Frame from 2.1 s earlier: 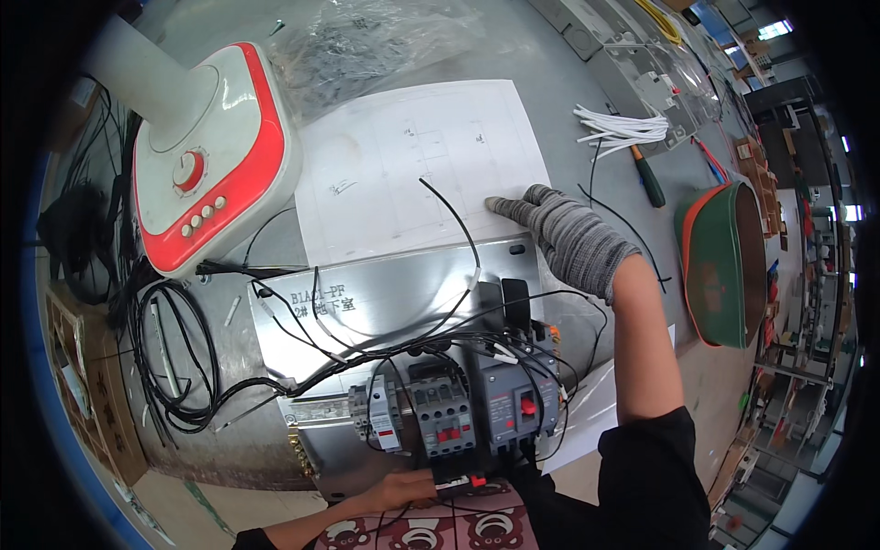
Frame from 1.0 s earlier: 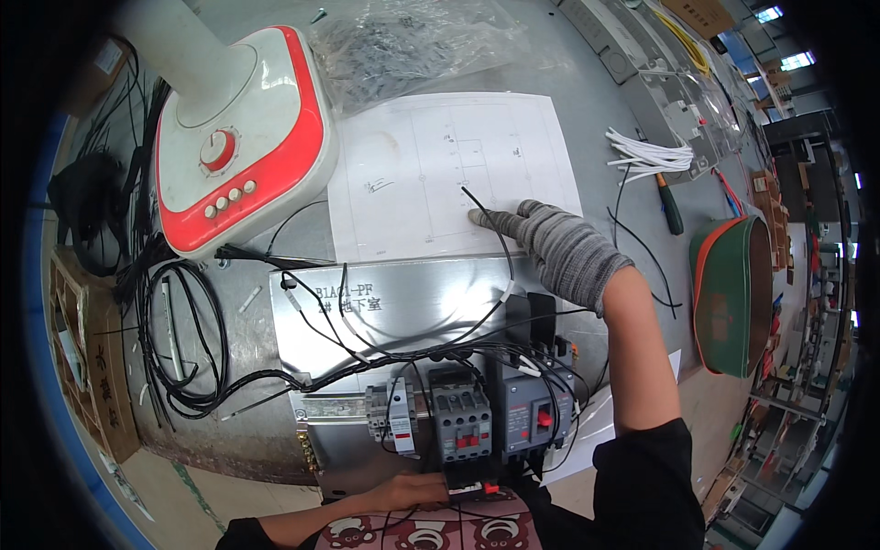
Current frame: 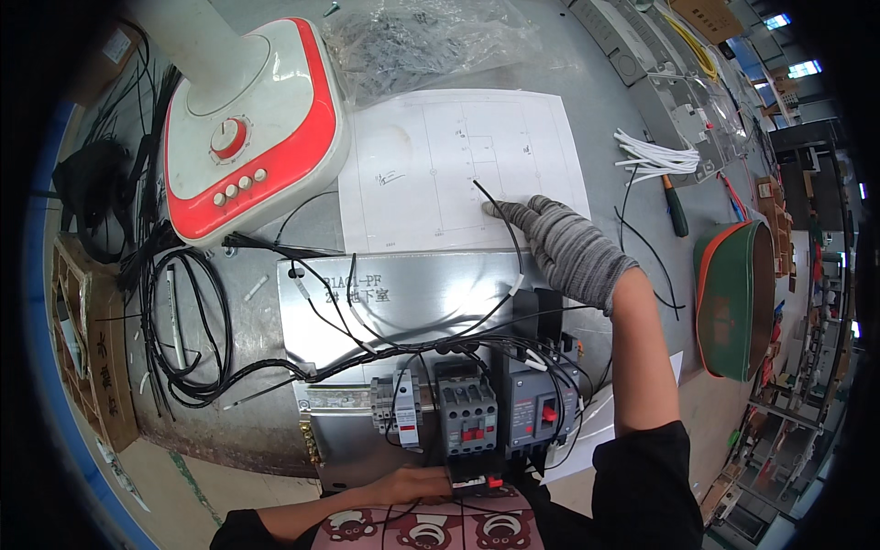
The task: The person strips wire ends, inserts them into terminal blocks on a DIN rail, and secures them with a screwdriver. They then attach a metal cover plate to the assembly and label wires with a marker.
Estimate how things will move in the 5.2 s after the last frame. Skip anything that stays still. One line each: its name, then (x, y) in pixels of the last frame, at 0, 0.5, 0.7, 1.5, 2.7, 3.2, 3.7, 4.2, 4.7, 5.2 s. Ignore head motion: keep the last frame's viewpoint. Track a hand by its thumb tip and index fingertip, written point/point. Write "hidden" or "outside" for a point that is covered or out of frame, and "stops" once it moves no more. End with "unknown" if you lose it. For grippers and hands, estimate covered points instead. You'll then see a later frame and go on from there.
black wire with white sleeves: hidden hidden hidden (399, 519) (440, 519) (421, 518) (424, 520) (413, 530) (421, 527) (423, 528)
black wire with white sleeves: hidden hidden hidden (356, 428) (421, 429) (409, 426) (429, 425) (419, 436) (416, 435) (406, 435)
left hand: (434, 498)/(455, 489) (437, 496)/(458, 487) (439, 491)/(461, 480) (370, 515)/(404, 512) (432, 530)/(436, 516) (396, 529)/(401, 511) (388, 533)/(408, 519) (354, 532)/(374, 525) (384, 547)/(388, 522) (383, 533)/(386, 516)
right hand: (542, 242)/(502, 206) (539, 236)/(501, 201) (535, 237)/(500, 204) (456, 529)/(438, 506) (468, 521)/(460, 515) (461, 517)/(456, 514) (467, 525)/(467, 515) (455, 528)/(455, 520) (451, 521)/(447, 515) (461, 527)/(457, 524)

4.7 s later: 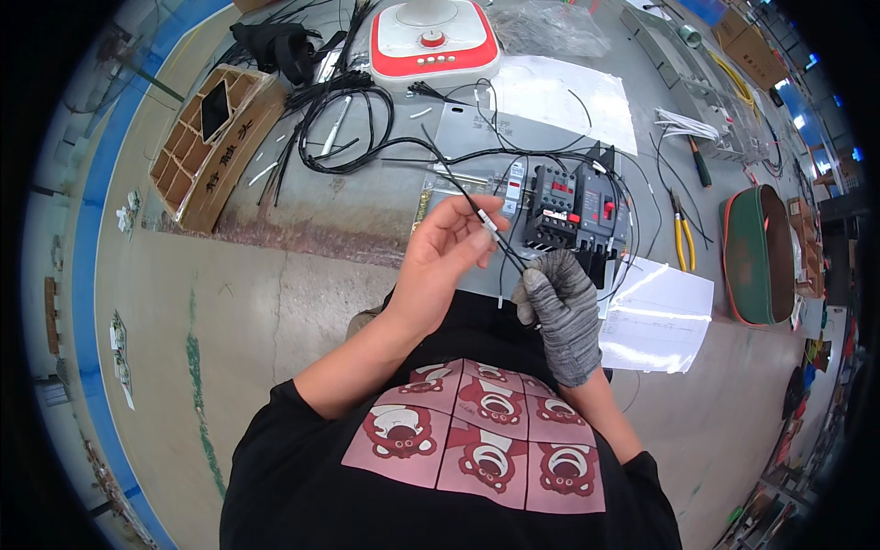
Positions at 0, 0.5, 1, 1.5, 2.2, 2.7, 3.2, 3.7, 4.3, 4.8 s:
black wire with white sleeves: (509, 247) (510, 250) (531, 241) (585, 231) (581, 235) (563, 232) (553, 233) (659, 145) (561, 160) (550, 159)
black wire with white sleeves: (500, 247) (492, 241) (508, 236) (470, 325) (599, 352) (673, 365) stops
black wire harness: (520, 151) (520, 151) (520, 151) (520, 151) (520, 151) (520, 151) (520, 151) (520, 151) (540, 159) (539, 160)
left hand: (483, 225)/(494, 206) (484, 221)/(490, 212) (507, 216)/(508, 194) (511, 323)/(506, 306) outside (526, 186)/(531, 198) (515, 190)/(525, 197) (503, 133)/(503, 129) (541, 163)/(539, 157) (540, 162)/(535, 160)
right hand: (529, 271)/(524, 275) (539, 272)/(533, 282) (550, 265)/(545, 272) (589, 248)/(584, 251) (603, 265)/(605, 245) (585, 282)/(584, 256) (577, 268)/(576, 247) (650, 146)/(649, 145) (567, 168)/(571, 159) (557, 167)/(558, 157)

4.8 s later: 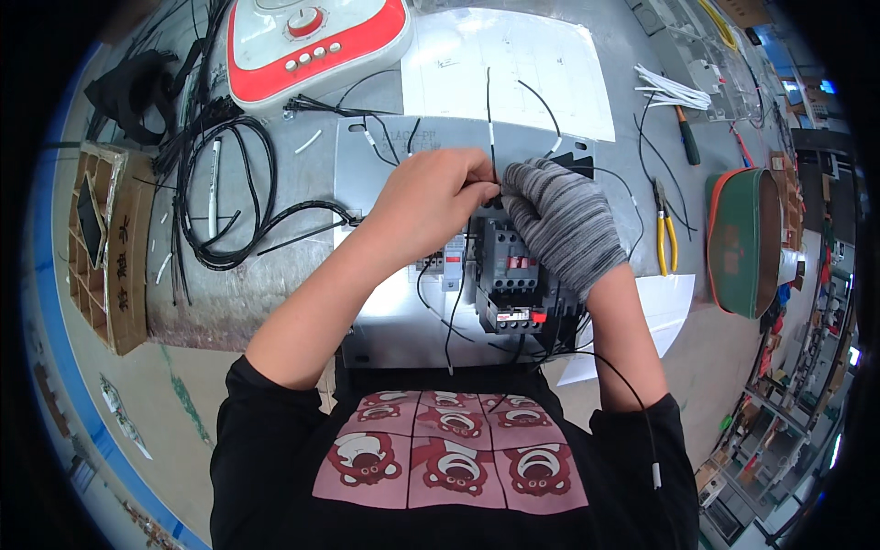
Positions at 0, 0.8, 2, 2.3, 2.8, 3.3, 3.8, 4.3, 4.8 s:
black wire with white sleeves: (500, 186) (686, 183) (590, 252) (587, 243) (585, 241) (546, 179) (542, 187) (558, 172) (547, 209)
black wire harness: (484, 190) (491, 184) (484, 178) (514, 202) (493, 201) (492, 193) (496, 186) (494, 187) (491, 203)
left hand: (486, 192)/(479, 187) (484, 194)/(482, 182) (489, 192)/(477, 183) (543, 219)/(547, 202) (511, 152)/(505, 157) (520, 156)/(515, 155) (490, 187)/(497, 171) (510, 180)/(521, 180) (514, 187)/(503, 192)
right hand: (511, 198)/(512, 180) (686, 184)/(681, 181) (603, 255)/(595, 240) (591, 254)/(583, 243) (632, 227)/(616, 222) (534, 183)/(539, 163) (539, 207)/(545, 185) (541, 195)/(549, 181) (570, 164)/(559, 141)

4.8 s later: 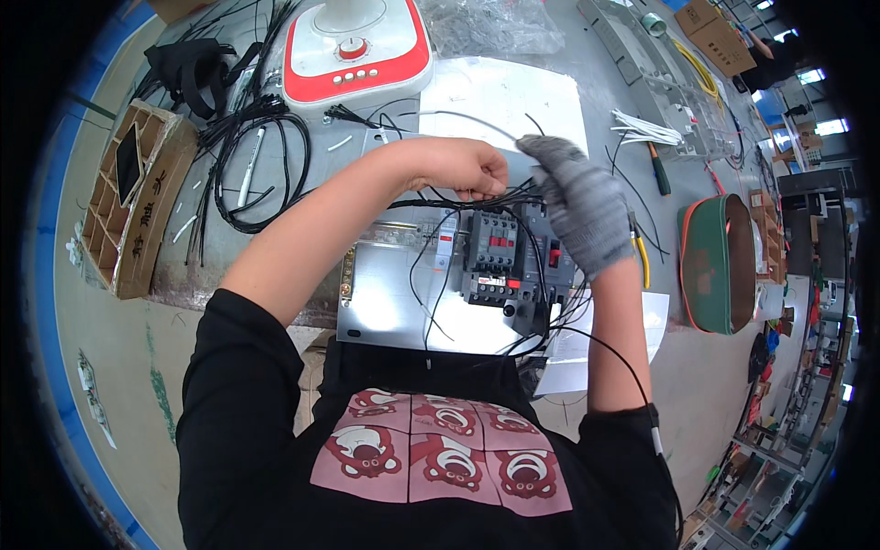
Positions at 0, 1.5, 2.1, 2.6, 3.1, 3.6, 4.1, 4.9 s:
black wire with white sleeves: (525, 206) (550, 217) hidden hidden hidden (572, 153) (529, 210) (554, 282)
black wire harness: (481, 203) (487, 193) (491, 195) (484, 192) (481, 193) (484, 189) (478, 190) (476, 179)
left hand: (500, 192)/(491, 196) (492, 160)/(494, 167) (511, 155)/(513, 162) (517, 146)/(519, 137) (489, 166)/(478, 165) (487, 171)/(476, 174) (481, 146)/(474, 160) (467, 124)/(464, 134)
right hand: (542, 168)/(534, 150) (556, 118)/(542, 118) (519, 132)/(523, 135) (533, 126)/(536, 121) (532, 112)/(532, 119) (581, 171)/(570, 159) (529, 231)/(532, 229) (555, 311)/(561, 309)

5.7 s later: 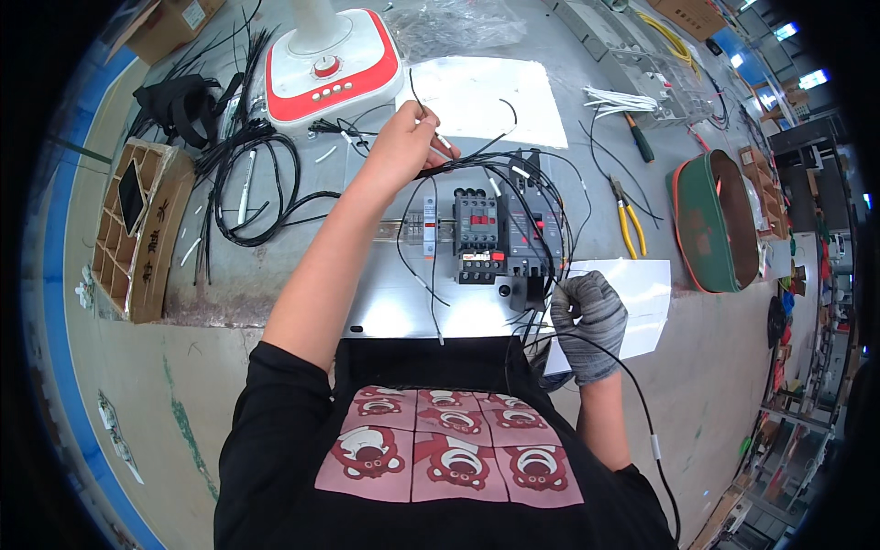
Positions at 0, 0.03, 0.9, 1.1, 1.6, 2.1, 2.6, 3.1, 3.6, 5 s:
black wire with white sleeves: (561, 261) (561, 261) (537, 236) (495, 187) (470, 189) (458, 171) (460, 172) (464, 178) (462, 172) (461, 169)
black wire harness: (458, 162) (458, 162) (459, 168) (453, 172) (449, 177) (450, 180) (452, 181) (455, 187) (453, 181) (460, 171)
left hand: (437, 116)/(439, 125) (436, 116)/(438, 125) (442, 120)/(441, 130) (442, 125)/(441, 135) (456, 145)/(456, 145) (454, 149)/(455, 147) (457, 151)/(462, 140) (454, 151)/(463, 122) (460, 103)/(462, 109) (459, 160)/(462, 161)
right hand: (563, 292)/(565, 292) (563, 291)/(566, 291) (536, 252)/(540, 249) (495, 203)/(498, 196) (480, 200)/(485, 190) (471, 69)/(473, 81) (450, 73)/(455, 81) (444, 90)/(452, 98) (447, 83)/(454, 90) (491, 171)/(476, 154)

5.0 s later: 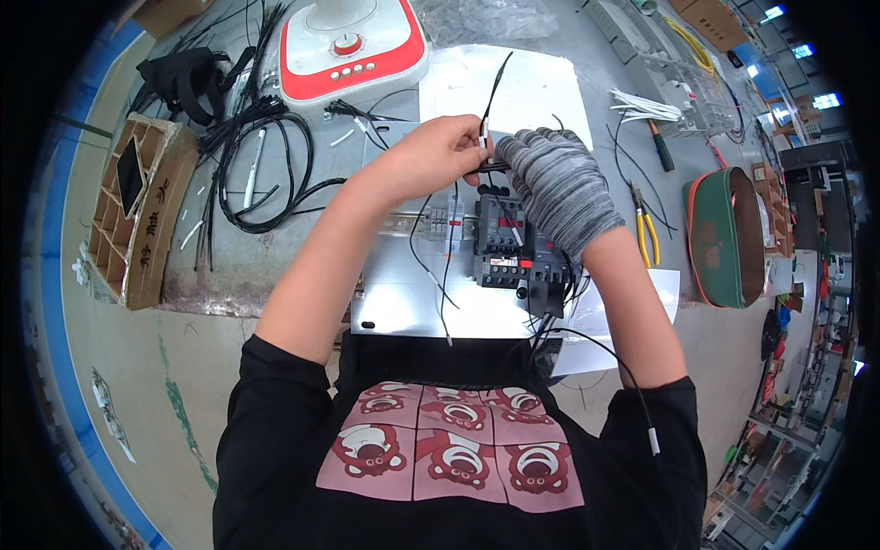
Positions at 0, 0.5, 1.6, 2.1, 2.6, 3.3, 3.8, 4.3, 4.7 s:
black wire with white sleeves: (488, 165) (485, 169) (481, 151) (483, 171) (484, 172) (474, 153) (477, 160) (481, 172) (481, 181)
black wire harness: (488, 168) (485, 174) (476, 153) (480, 174) (478, 178) (473, 158) (470, 167) (478, 181) (478, 192)
left hand: (488, 156)/(489, 157) (486, 159)/(489, 160) (483, 141)/(484, 144) (483, 161)/(483, 160) (482, 162)/(485, 161) (478, 146)/(478, 149) (479, 154)/(479, 159) (484, 160)/(479, 164) (478, 178)/(482, 174)
right hand: (519, 170)/(505, 151) (499, 148)/(503, 145) (498, 173)/(490, 158) (512, 131)/(512, 117) (501, 162)/(508, 155) (488, 178)/(490, 166) (496, 180)/(493, 171) (508, 186)/(499, 166) (492, 182)/(493, 180)

